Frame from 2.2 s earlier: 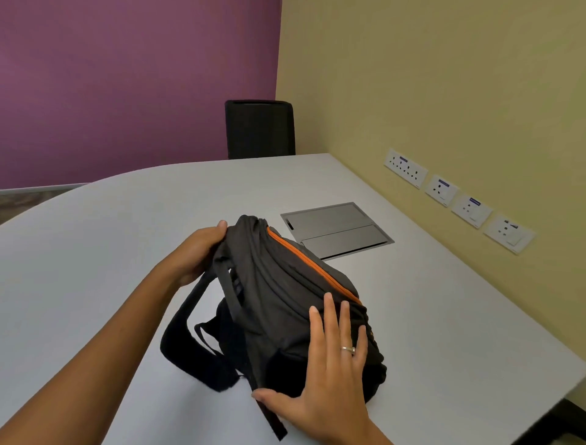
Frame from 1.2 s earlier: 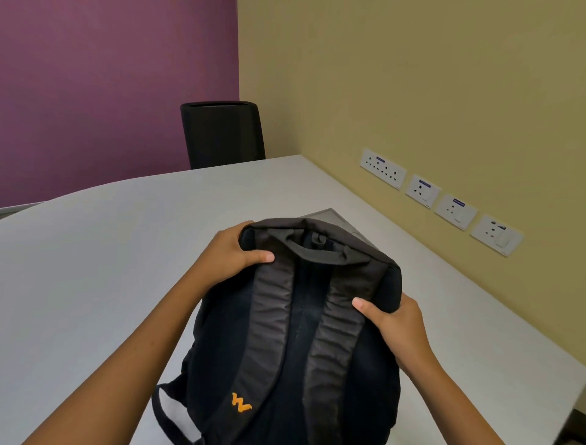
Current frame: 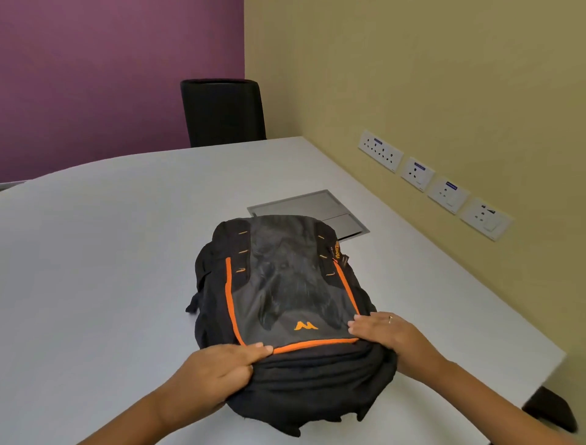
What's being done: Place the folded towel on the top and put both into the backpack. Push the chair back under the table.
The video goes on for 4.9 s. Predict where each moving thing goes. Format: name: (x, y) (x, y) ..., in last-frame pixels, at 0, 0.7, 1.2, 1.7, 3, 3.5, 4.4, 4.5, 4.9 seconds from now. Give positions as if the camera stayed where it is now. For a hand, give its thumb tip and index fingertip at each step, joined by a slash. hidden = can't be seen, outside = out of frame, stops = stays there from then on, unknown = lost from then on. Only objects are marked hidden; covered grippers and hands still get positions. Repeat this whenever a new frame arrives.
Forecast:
black backpack with orange trim: (288, 310) (293, 356) (286, 344) (281, 342) (356, 321) (407, 299) (412, 297) stops
left hand: (251, 380)/(281, 374) (301, 423)/(313, 407) (286, 298)/(282, 272) (285, 311)/(283, 283) (299, 273)/(284, 273) (353, 264)/(335, 258) (310, 389)/(299, 377) (304, 410)/(293, 394) outside
right hand: (365, 342)/(350, 331) (360, 374)/(349, 371) (287, 288)/(296, 266) (286, 304)/(299, 279) (325, 298)/(340, 261) (381, 280)/(395, 249) (354, 395)/(367, 378) (351, 419)/(364, 406) outside

